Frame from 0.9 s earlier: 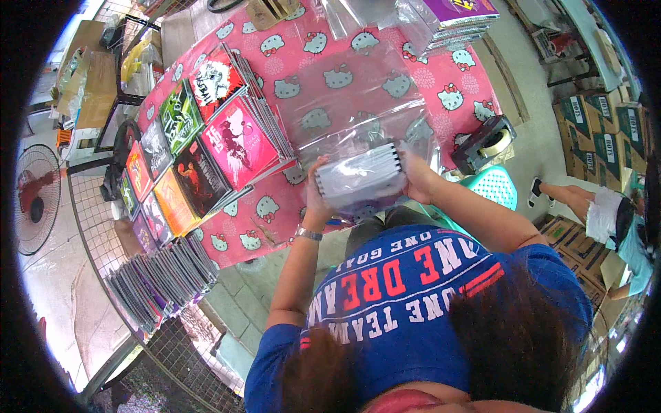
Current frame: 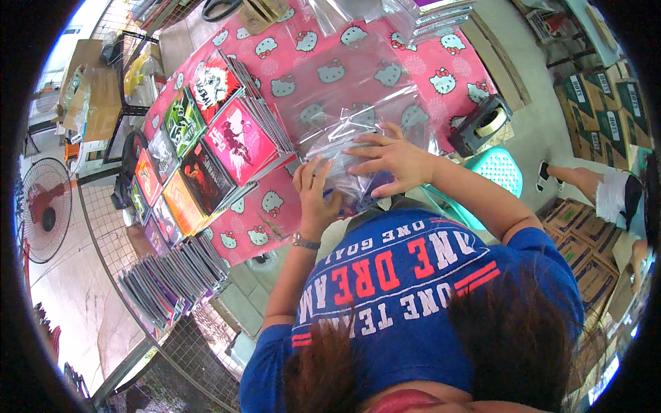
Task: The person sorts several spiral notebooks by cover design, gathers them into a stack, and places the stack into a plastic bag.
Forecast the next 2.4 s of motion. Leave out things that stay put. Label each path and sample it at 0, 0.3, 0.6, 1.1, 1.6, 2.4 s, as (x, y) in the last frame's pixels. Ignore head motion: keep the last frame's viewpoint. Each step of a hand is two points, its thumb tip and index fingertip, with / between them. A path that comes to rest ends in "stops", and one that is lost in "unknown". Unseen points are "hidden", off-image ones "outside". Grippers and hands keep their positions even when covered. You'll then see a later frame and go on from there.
stack of spiral notebooks in a clear plastic bag: (349, 170) (353, 159) (355, 157) (356, 159) (355, 166) (349, 172)
left hand: (334, 192)/(331, 163) (346, 189)/(346, 158) (355, 190)/(359, 159) (352, 182)/(362, 157) (354, 175)/(361, 156) (338, 167)/(335, 158)
right hand: (376, 196)/(358, 173) (381, 182)/(373, 156) (473, 143)/(471, 148) (398, 139)/(401, 142) (359, 131)/(369, 115) (347, 159)/(333, 123)

